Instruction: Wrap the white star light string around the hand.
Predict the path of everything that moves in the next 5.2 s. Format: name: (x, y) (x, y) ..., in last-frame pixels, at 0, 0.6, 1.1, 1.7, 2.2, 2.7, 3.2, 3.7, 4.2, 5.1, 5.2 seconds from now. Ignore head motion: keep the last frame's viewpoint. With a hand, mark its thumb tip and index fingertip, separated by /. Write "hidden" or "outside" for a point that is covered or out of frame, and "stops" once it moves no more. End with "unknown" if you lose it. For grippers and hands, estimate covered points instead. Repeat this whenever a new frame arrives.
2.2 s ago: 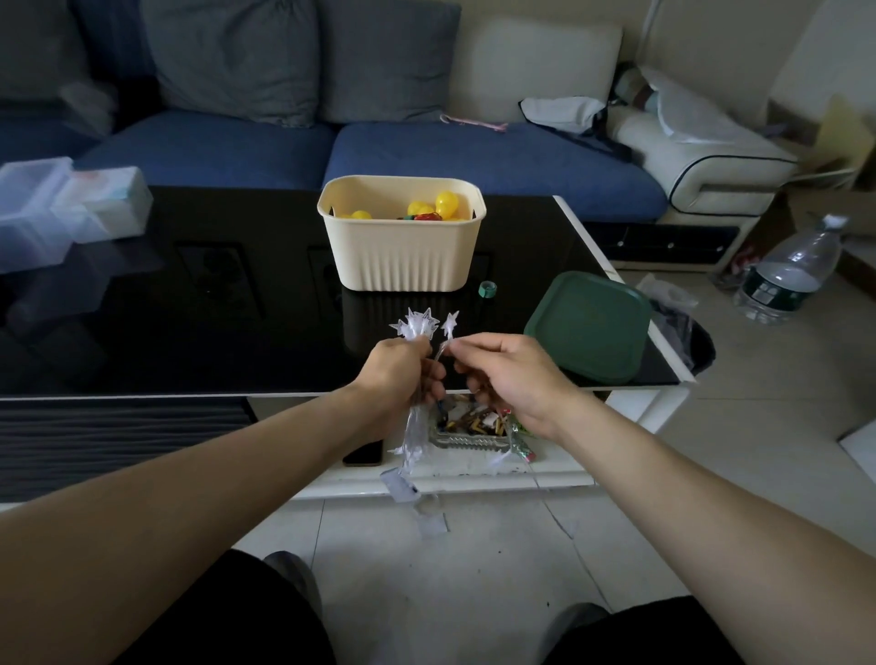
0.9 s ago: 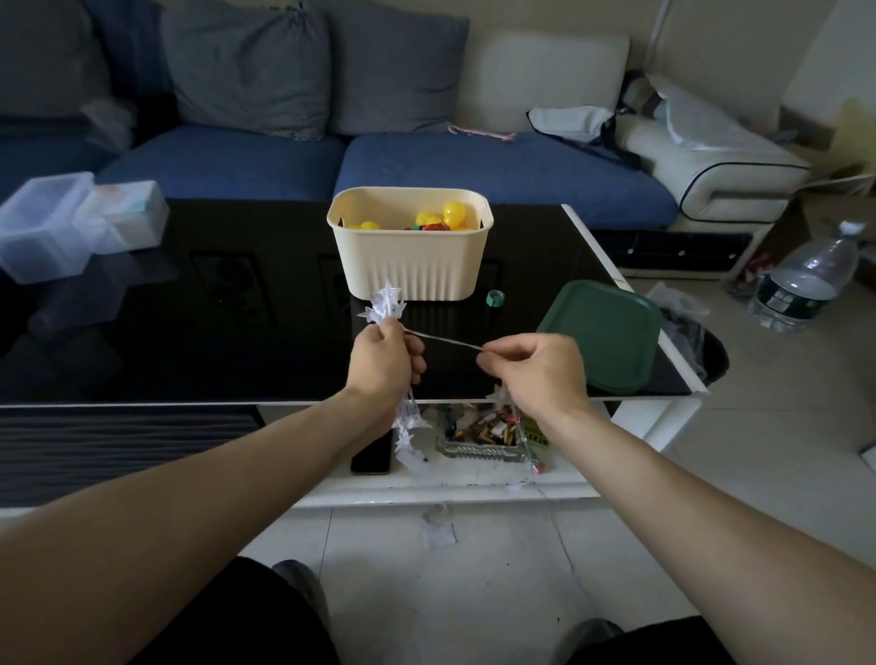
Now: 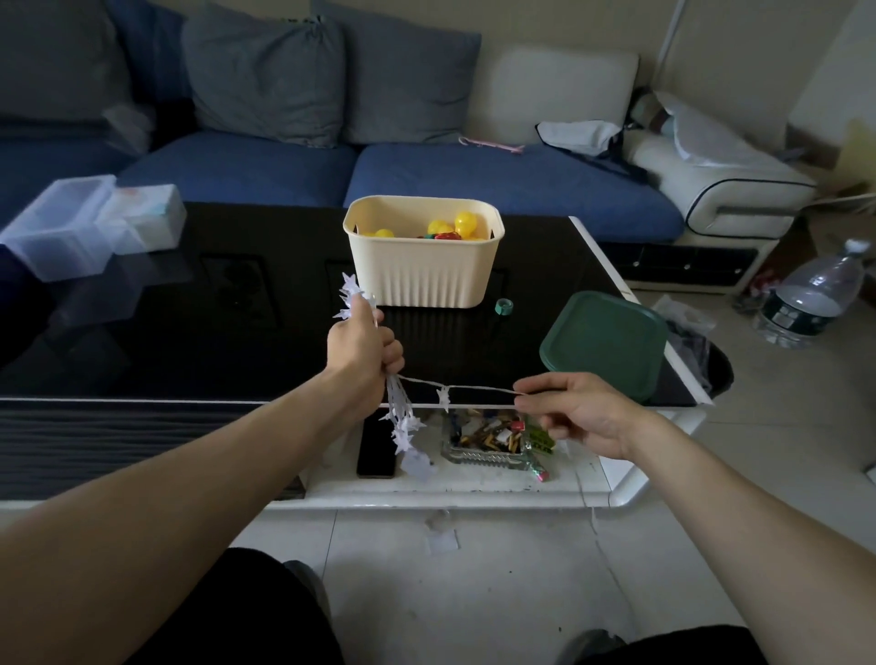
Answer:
white star light string: (386, 367) (394, 370) (417, 409) (399, 387) (381, 388) (409, 379) (432, 396) (416, 388) (409, 367) (369, 369) (373, 369)
left hand: (366, 305)/(375, 323) (389, 322)/(404, 329) (439, 375)/(450, 402) (410, 341)/(417, 354) (393, 329)/(402, 342) (408, 327)/(429, 340) (446, 344)/(455, 372) (416, 333)/(435, 366) (396, 326)/(412, 330) (351, 325)/(363, 320) (357, 323)/(368, 320)
right hand: (516, 413)/(512, 399) (454, 397)/(457, 387) (434, 395)/(455, 398) (461, 394)/(450, 408) (479, 350)/(468, 359) (455, 361)/(441, 372) (453, 343)/(459, 348) (419, 389)/(414, 326) (491, 391)/(494, 398) (516, 396)/(535, 421) (512, 394)/(527, 418)

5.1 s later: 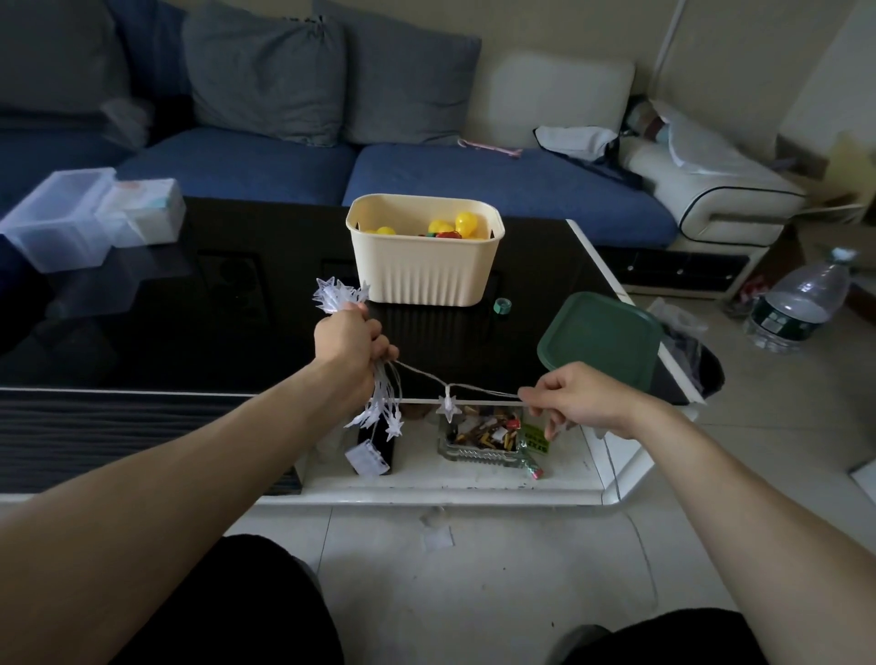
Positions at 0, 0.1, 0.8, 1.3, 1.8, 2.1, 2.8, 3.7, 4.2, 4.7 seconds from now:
white star light string: (372, 363) (377, 363) (429, 397) (427, 428) (430, 423) (429, 438) (389, 401) (424, 400) (399, 377) (419, 366)
left hand: (355, 320)/(367, 315) (361, 317)/(373, 315) (441, 343)/(454, 360) (448, 390)/(462, 412) (438, 382)/(448, 389) (440, 403)/(459, 413) (404, 342)/(410, 356) (446, 342)/(446, 378) (401, 323)/(417, 337) (412, 299)/(423, 318)
right hand: (516, 391)/(535, 417) (512, 390)/(526, 414) (441, 393)/(461, 412) (461, 430)/(461, 409) (447, 427)/(454, 424) (444, 426)/(453, 419) (454, 415)/(467, 448) (450, 340)/(450, 346) (413, 364)/(425, 350) (450, 413)/(461, 409)

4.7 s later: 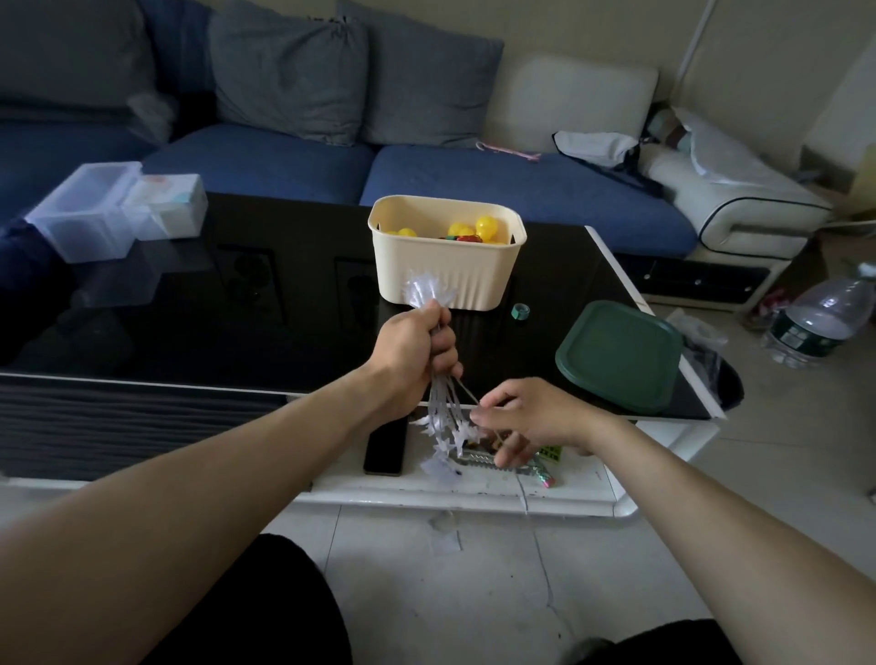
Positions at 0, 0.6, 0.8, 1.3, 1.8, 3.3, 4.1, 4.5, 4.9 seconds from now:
white star light string: (439, 370) (407, 371) (406, 371) (406, 364) (431, 418) (431, 397) (437, 371) (425, 367) (406, 362)
left hand: (436, 302)/(447, 322) (405, 303)/(417, 321) (406, 305)/(417, 322) (396, 299)/(408, 319) (459, 355)/(466, 388) (461, 351)/(455, 380) (430, 322)/(449, 329) (415, 313)/(438, 322) (391, 300)/(405, 310)
right hand: (469, 418)/(478, 414) (535, 419)/(536, 418) (544, 404)/(550, 396) (521, 397)/(519, 394) (446, 409)/(462, 407) (465, 351)/(455, 332) (551, 330)/(543, 326) (517, 328)/(534, 328) (506, 426)/(502, 432)

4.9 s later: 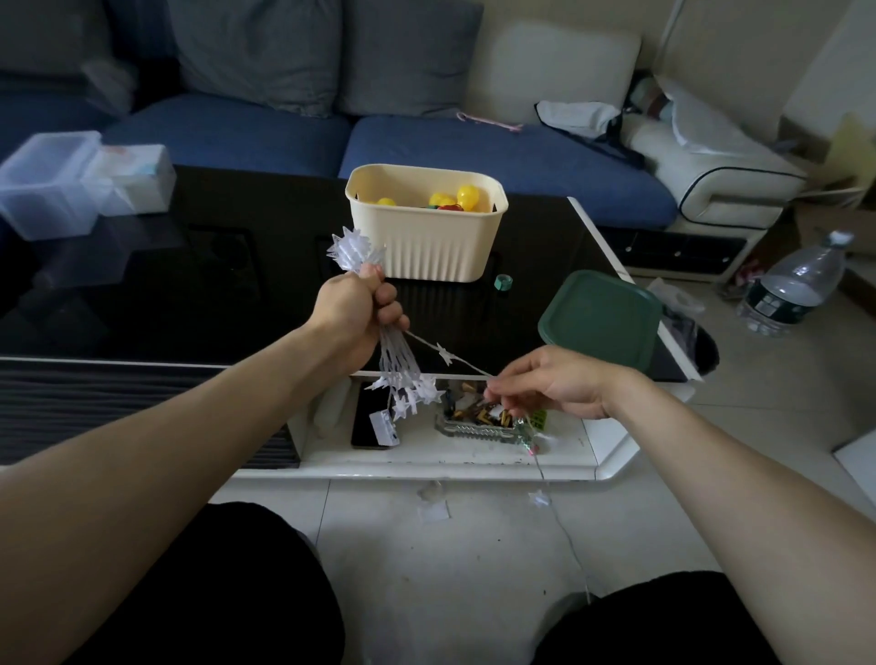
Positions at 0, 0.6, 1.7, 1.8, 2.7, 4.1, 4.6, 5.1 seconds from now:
white star light string: (387, 332) (394, 343) (425, 378) (424, 370) (432, 368) (424, 365) (406, 332) (409, 346)
left hand: (370, 268)/(385, 278) (410, 297)/(411, 303) (445, 335)/(446, 348) (439, 322)/(440, 334) (452, 317)/(454, 333) (440, 312)/(448, 332) (405, 279)/(419, 285) (413, 280)/(418, 296)
right hand: (489, 392)/(486, 399) (474, 381)/(483, 403) (471, 435)/(476, 414) (477, 435)/(473, 414) (470, 322)/(472, 305) (446, 343)/(432, 289) (455, 338)/(455, 328) (451, 380)/(447, 376)

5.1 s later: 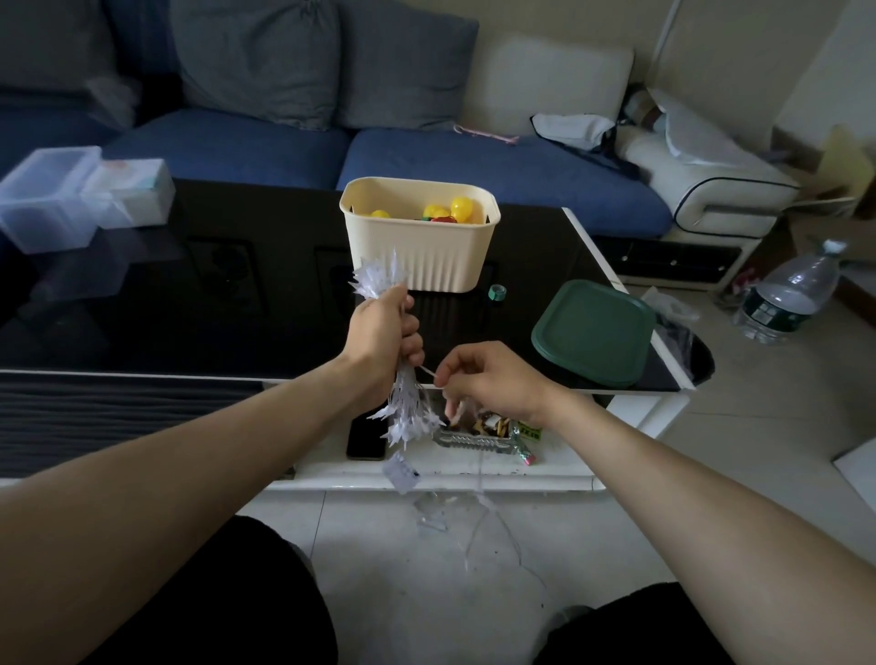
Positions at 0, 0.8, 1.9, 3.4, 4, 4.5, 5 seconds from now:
white star light string: (400, 357) (377, 342) (404, 397) (392, 396) (401, 387) (414, 387) (426, 371)
left hand: (404, 292)/(408, 307) (380, 294)/(382, 296) (432, 355)/(433, 378) (422, 361)/(425, 381) (425, 341)/(430, 361) (438, 346)/(447, 371) (448, 330)/(455, 352)
right hand: (442, 390)/(438, 387) (457, 369)/(478, 402) (479, 435)/(457, 430) (513, 460)/(499, 448) (462, 350)/(461, 363) (448, 338)/(463, 341) (455, 325)/(458, 318)

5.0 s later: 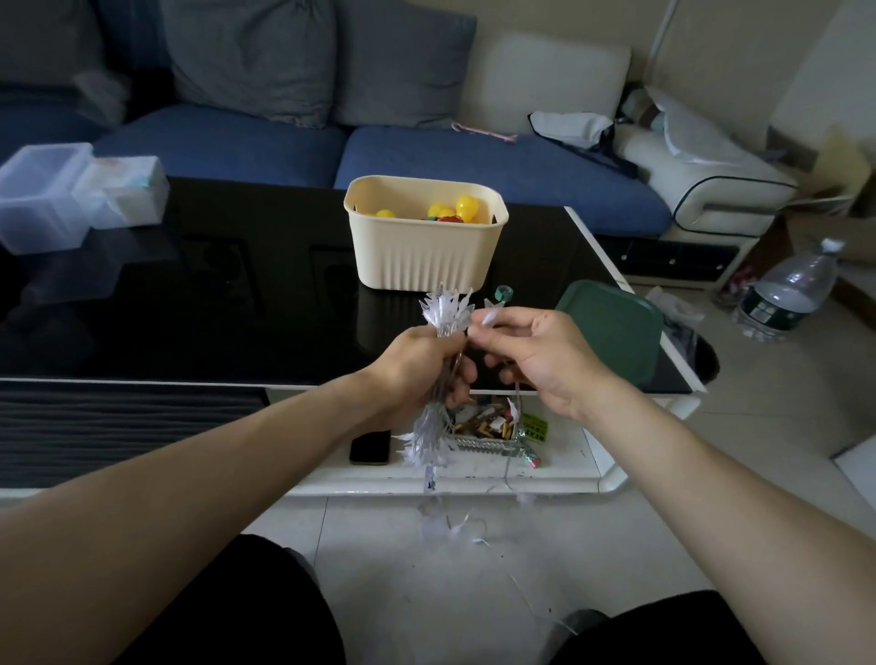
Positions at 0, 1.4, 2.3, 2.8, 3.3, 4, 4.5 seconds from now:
white star light string: (439, 377) (414, 372) (387, 373) (386, 370) (417, 401) (385, 380) (399, 369)
left hand: (462, 335)/(470, 357) (425, 328)/(437, 349) (389, 311)/(396, 326) (393, 308)/(405, 331) (424, 340)/(437, 369) (389, 316)/(397, 342) (403, 306)/(410, 336)
right hand: (471, 329)/(472, 322) (463, 387)/(455, 372) (529, 409)/(530, 418) (486, 409)/(486, 409) (439, 429)/(446, 410) (470, 321)/(472, 341) (459, 358)/(452, 356)

